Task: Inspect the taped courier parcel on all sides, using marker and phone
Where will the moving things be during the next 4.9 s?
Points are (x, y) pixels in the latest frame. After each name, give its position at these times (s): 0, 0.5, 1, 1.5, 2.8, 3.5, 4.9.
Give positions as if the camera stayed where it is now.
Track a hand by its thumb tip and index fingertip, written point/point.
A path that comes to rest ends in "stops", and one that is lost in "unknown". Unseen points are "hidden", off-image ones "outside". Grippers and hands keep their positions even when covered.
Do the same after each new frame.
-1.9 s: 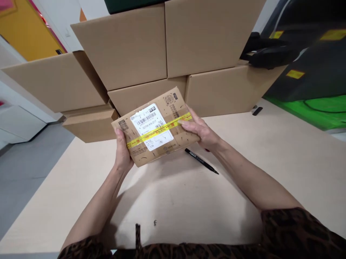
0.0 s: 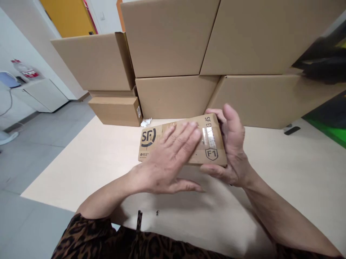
small cardboard parcel with yellow tape: (181, 141) (172, 140) (172, 138) (170, 135) (193, 133) (193, 142) (188, 142)
left hand: (204, 198)/(208, 130) (195, 180)/(201, 131) (169, 140)/(164, 118) (149, 131)/(155, 113) (173, 161)/(175, 115) (165, 134)/(169, 124) (196, 167)/(188, 131)
right hand: (198, 175)/(224, 106) (185, 166)/(212, 117) (179, 148)/(195, 117) (188, 138)/(191, 119) (199, 158)/(216, 103) (200, 146)/(211, 107) (196, 135)/(206, 111)

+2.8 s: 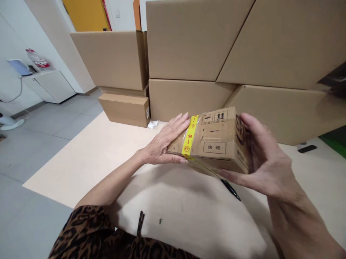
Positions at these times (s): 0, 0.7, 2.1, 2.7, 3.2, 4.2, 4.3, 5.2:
small cardboard parcel with yellow tape: (210, 142) (211, 151) (201, 150) (205, 149) (200, 150) (238, 130) (247, 121) (204, 135)
left hand: (184, 168)/(191, 120) (181, 139)/(190, 130) (207, 177)/(205, 139) (209, 181)/(207, 139) (208, 179)/(204, 137) (192, 151)/(182, 120) unknown
right hand: (213, 169)/(241, 113) (216, 156)/(230, 115) (212, 143)/(222, 119) (215, 138)/(224, 121) unknown

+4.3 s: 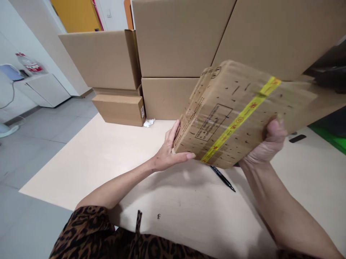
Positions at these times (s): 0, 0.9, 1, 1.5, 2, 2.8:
small cardboard parcel with yellow tape: (235, 115) (196, 131) (194, 134) (193, 139) (199, 139) (213, 135)
right hand: (258, 122)/(250, 115) (214, 122)/(213, 112) (201, 131)/(201, 114) (196, 130)/(197, 107) (221, 123)/(217, 126) (237, 160)/(246, 137)

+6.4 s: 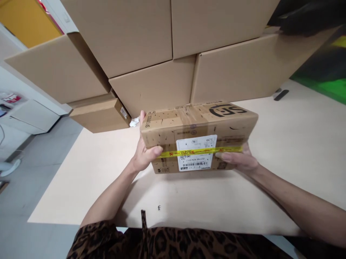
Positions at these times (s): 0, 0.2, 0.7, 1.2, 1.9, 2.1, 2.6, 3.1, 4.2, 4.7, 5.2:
small cardboard parcel with yellow tape: (196, 138) (189, 139) (168, 137) (163, 137) (176, 122) (177, 119) (172, 130) (171, 131) (174, 123) (164, 127) (167, 130)
right hand: (216, 154)/(209, 132) (208, 149)/(207, 127) (185, 145)/(202, 104) (168, 134)/(161, 108) (193, 100)/(177, 108) (195, 97)/(180, 106) (211, 100)/(190, 91) (180, 116)/(185, 111) (189, 104)/(191, 100) (178, 127)/(181, 102) (179, 118)/(186, 102)

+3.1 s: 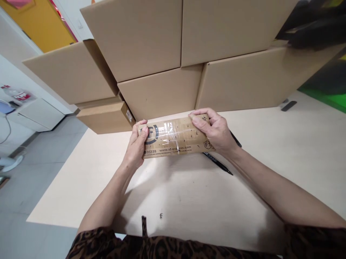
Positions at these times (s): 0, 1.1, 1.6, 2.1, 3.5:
small cardboard parcel with yellow tape: (177, 136) (180, 128) (170, 132) (172, 135) (164, 134)
left hand: (153, 125)/(146, 124) (161, 144)/(146, 114) (147, 126)/(140, 113) (156, 130)/(147, 122) (137, 118)/(135, 121)
right hand: (187, 122)/(191, 117) (197, 110)/(198, 106) (184, 133)/(188, 108) (186, 123)/(192, 108) (194, 123)/(194, 122)

